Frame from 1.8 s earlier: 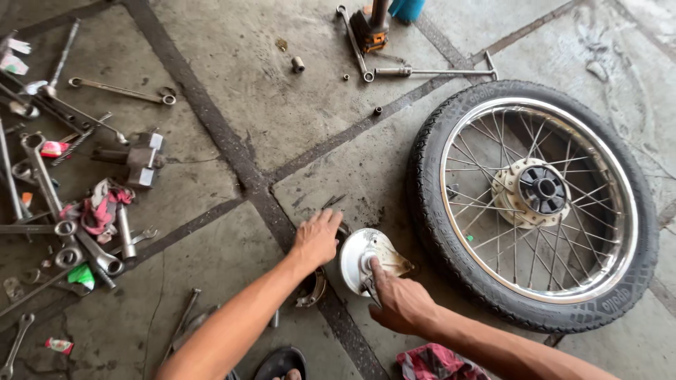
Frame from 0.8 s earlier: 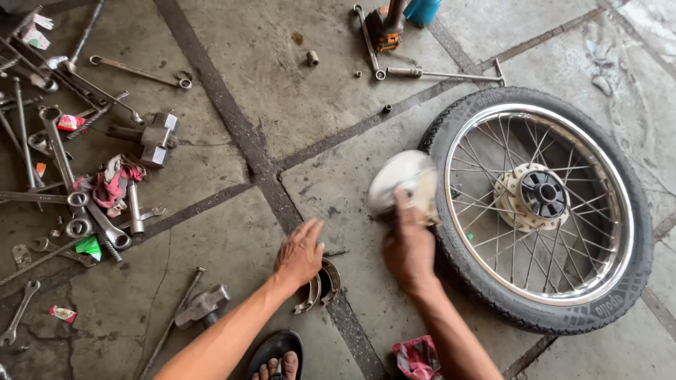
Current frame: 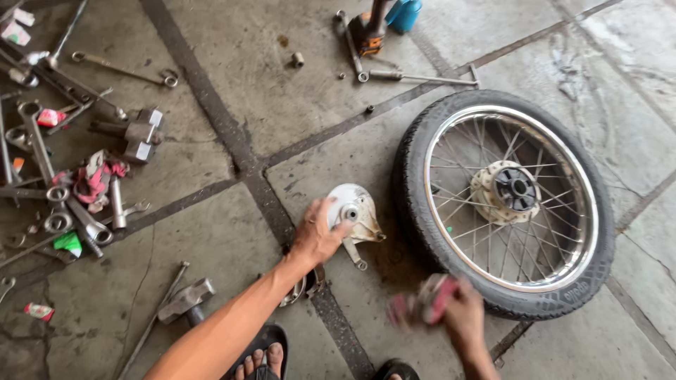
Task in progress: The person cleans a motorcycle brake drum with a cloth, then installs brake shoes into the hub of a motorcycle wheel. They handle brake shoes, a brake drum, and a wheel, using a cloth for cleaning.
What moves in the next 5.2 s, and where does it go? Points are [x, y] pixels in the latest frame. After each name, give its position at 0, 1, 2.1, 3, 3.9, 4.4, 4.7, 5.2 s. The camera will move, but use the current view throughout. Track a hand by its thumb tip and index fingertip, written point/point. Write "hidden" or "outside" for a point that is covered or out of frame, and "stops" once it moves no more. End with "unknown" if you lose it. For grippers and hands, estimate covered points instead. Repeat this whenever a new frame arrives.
round metal brake drum plate with lever: [352, 214] [345, 234] [345, 234] [359, 225] [367, 203] [358, 229] [358, 216] [359, 205]
red and white cloth: [425, 302] [397, 184] [329, 160] [276, 183] [353, 200] [339, 226] [302, 159] [370, 213]
left hand: [351, 222]/[336, 196] [391, 169]/[402, 159] [329, 126]/[338, 134] [299, 147]/[302, 152] [371, 213]/[365, 205] [349, 209]/[346, 215] [295, 121]/[298, 147] [361, 206]/[362, 196]
right hand: [443, 280]/[443, 278] [394, 137]/[382, 143] [344, 196]/[349, 184] [370, 248]/[365, 245] [361, 246]/[360, 241] [371, 236]/[376, 229] [368, 242]/[366, 239] [363, 234]/[360, 228]

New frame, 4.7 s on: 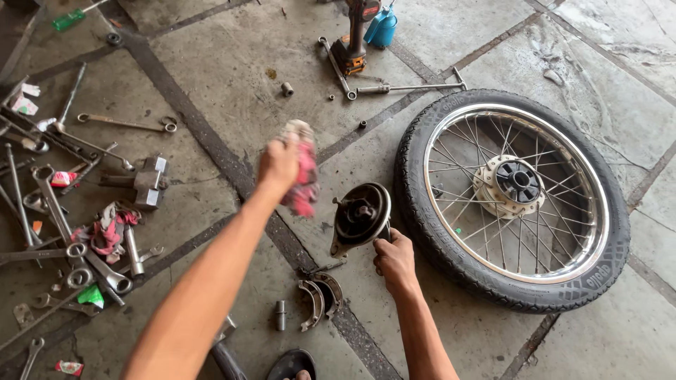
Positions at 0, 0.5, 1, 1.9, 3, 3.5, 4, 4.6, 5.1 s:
round metal brake drum plate with lever: [361, 216] [360, 205] [371, 212] [370, 220] [361, 218] [354, 231] [361, 221] [357, 221] [357, 234]
red and white cloth: [301, 169] [369, 207] [365, 236] [296, 183] [291, 200] [355, 204] [354, 199] [349, 200] [360, 191]
left hand: [291, 135]/[298, 160] [363, 207]/[364, 198] [361, 199]/[354, 205] [282, 168]/[281, 168] [277, 168]/[278, 190] [360, 219]/[367, 206] [350, 198]/[340, 204] [347, 203]/[355, 187] [352, 194]/[346, 197]
right hand: [375, 241]/[373, 239] [370, 234]/[366, 229] [374, 230]/[373, 231] [390, 237]/[394, 242] [376, 232]/[373, 234] [368, 232]/[363, 228] [376, 238]/[367, 223] [369, 234]/[365, 234] [368, 239]/[359, 232]

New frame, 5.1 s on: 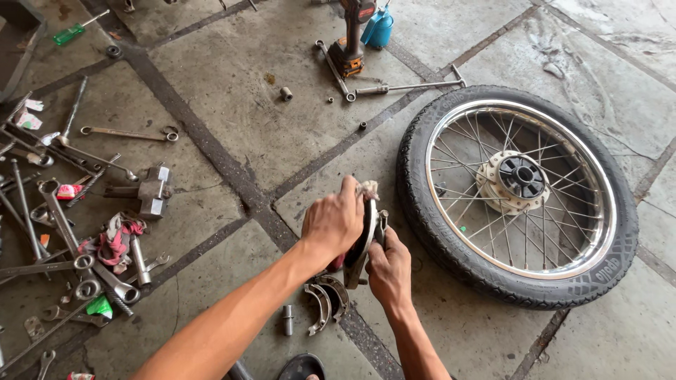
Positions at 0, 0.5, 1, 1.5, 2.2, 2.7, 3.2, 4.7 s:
round metal brake drum plate with lever: [362, 236] [359, 222] [349, 244] [355, 242] [349, 228] [352, 235] [352, 225] [370, 216]
red and white cloth: [364, 193] [311, 217] [357, 217] [355, 203] [313, 202] [358, 213] [318, 231] [278, 212]
left hand: [356, 196]/[350, 199] [300, 191]/[305, 195] [348, 218]/[354, 195] [352, 213]/[344, 220] [307, 187]/[322, 199] [353, 218]/[342, 214] [328, 197]/[329, 212] [307, 263]/[309, 256]
right hand: [374, 241]/[365, 234] [375, 240]/[372, 240] [364, 244]/[362, 246] [359, 244]/[355, 247] [365, 245]/[361, 247] [362, 246]/[356, 243] [365, 243]/[356, 238] [340, 273]/[343, 263]

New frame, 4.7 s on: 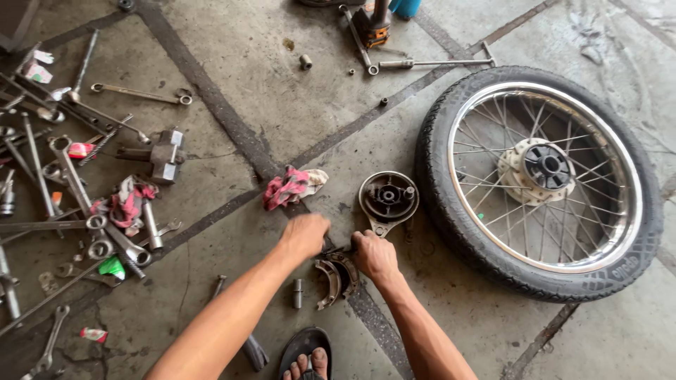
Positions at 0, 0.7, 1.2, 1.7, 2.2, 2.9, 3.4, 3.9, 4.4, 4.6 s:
red and white cloth: [293, 187] [293, 187] [293, 187] [293, 187] [301, 180] [277, 180] [286, 182] stops
curved brake shoe: [348, 273] [348, 273] [341, 260] [325, 263] [342, 240] [379, 213] [420, 201] [379, 203] [353, 218] [336, 233]
curved brake shoe: [331, 283] [331, 283] [331, 283] [324, 287] [341, 266] [361, 241] [353, 205] [350, 227] [330, 241] [320, 246]
left hand: [319, 238]/[321, 232] [351, 220]/[343, 220] [315, 249]/[317, 247] [300, 210]/[297, 204] [303, 199]/[293, 180] [331, 202]/[319, 176] [350, 187]/[347, 183] [360, 210]/[365, 189] [333, 204]/[335, 214] [323, 208]/[331, 224]
right hand: [352, 251]/[355, 241] [361, 231]/[367, 226] [347, 271]/[357, 256] [326, 281]/[338, 257] [345, 266]/[356, 249] [363, 227]/[364, 229] [419, 210]/[416, 205] [379, 217]/[383, 207] [350, 239]/[360, 225] [338, 250]/[350, 229]

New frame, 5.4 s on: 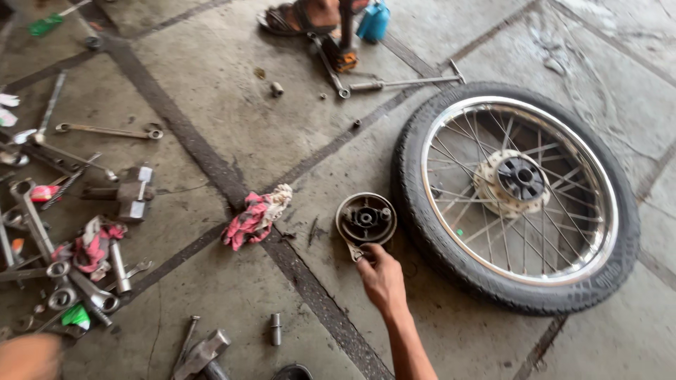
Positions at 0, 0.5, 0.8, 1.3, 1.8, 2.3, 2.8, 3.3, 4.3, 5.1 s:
round metal brake drum plate with lever: [365, 220] [365, 220] [365, 220] [365, 220] [365, 220] [365, 220] [365, 220] [365, 220] [363, 219] [367, 197]
red and white cloth: [257, 216] [257, 216] [291, 205] [427, 75] [397, 123] [399, 162] [450, 160] [440, 133] [263, 244] [285, 229]
left hand: [77, 369]/[76, 359] [255, 242]/[235, 208] [283, 211]/[281, 206] [420, 116]/[423, 117] [430, 144]/[419, 104] [376, 134]/[399, 136] [442, 140]/[451, 120] [432, 153]/[440, 152] [282, 240]/[269, 232] [297, 196]/[286, 211]
right hand: [360, 260]/[363, 246] [346, 270]/[351, 257] [334, 260]/[341, 238] [432, 34]/[410, 51] [428, 106]/[385, 119] [422, 133]/[394, 163] [470, 120]/[450, 121] [434, 124]/[426, 125] [376, 265]/[396, 229] [379, 235]/[376, 216]

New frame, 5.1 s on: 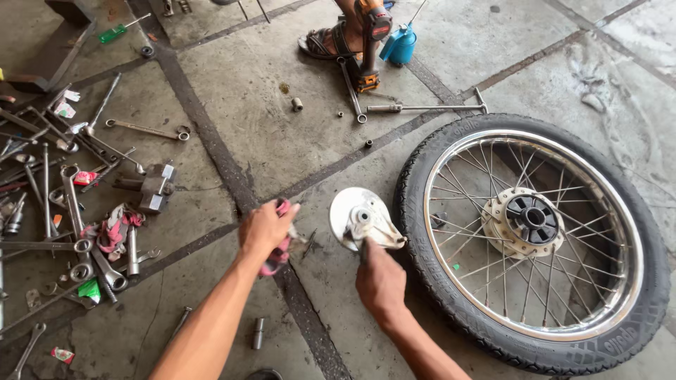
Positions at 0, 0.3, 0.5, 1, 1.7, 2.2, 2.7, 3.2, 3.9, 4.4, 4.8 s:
round metal brake drum plate with lever: [361, 220] [341, 238] [346, 244] [352, 277] [352, 277] [350, 292] [265, 293] stops
red and white cloth: [279, 241] [297, 243] [299, 237] [361, 225] [365, 223] [302, 207] stops
spoked motorcycle wheel: [528, 230] [528, 230] [528, 230] [528, 230] [528, 230] [509, 246] [451, 279] stops
black rubber damper block: [438, 221] [438, 221] [438, 221] [438, 221] [438, 221] [438, 221] [385, 248] [398, 260] [418, 279] [431, 284] [378, 250]
left hand: [296, 210]/[285, 223] [323, 211]/[306, 212] [320, 201]/[309, 202] [369, 211]/[377, 205] [353, 206]/[346, 207] [362, 296]/[369, 262] [387, 241]/[385, 236] [388, 259]/[385, 256] [408, 260]/[416, 272] [422, 269]/[428, 281] [377, 245]/[379, 244]
right hand: [370, 259]/[369, 240] [365, 274]/[361, 252] [363, 278]/[359, 256] [403, 249]/[395, 240] [448, 257]/[455, 258] [435, 295]/[449, 310] [361, 348]/[372, 341] [386, 345]/[389, 331] [439, 288]/[432, 288] [454, 295]/[445, 294] [441, 297]/[430, 293]

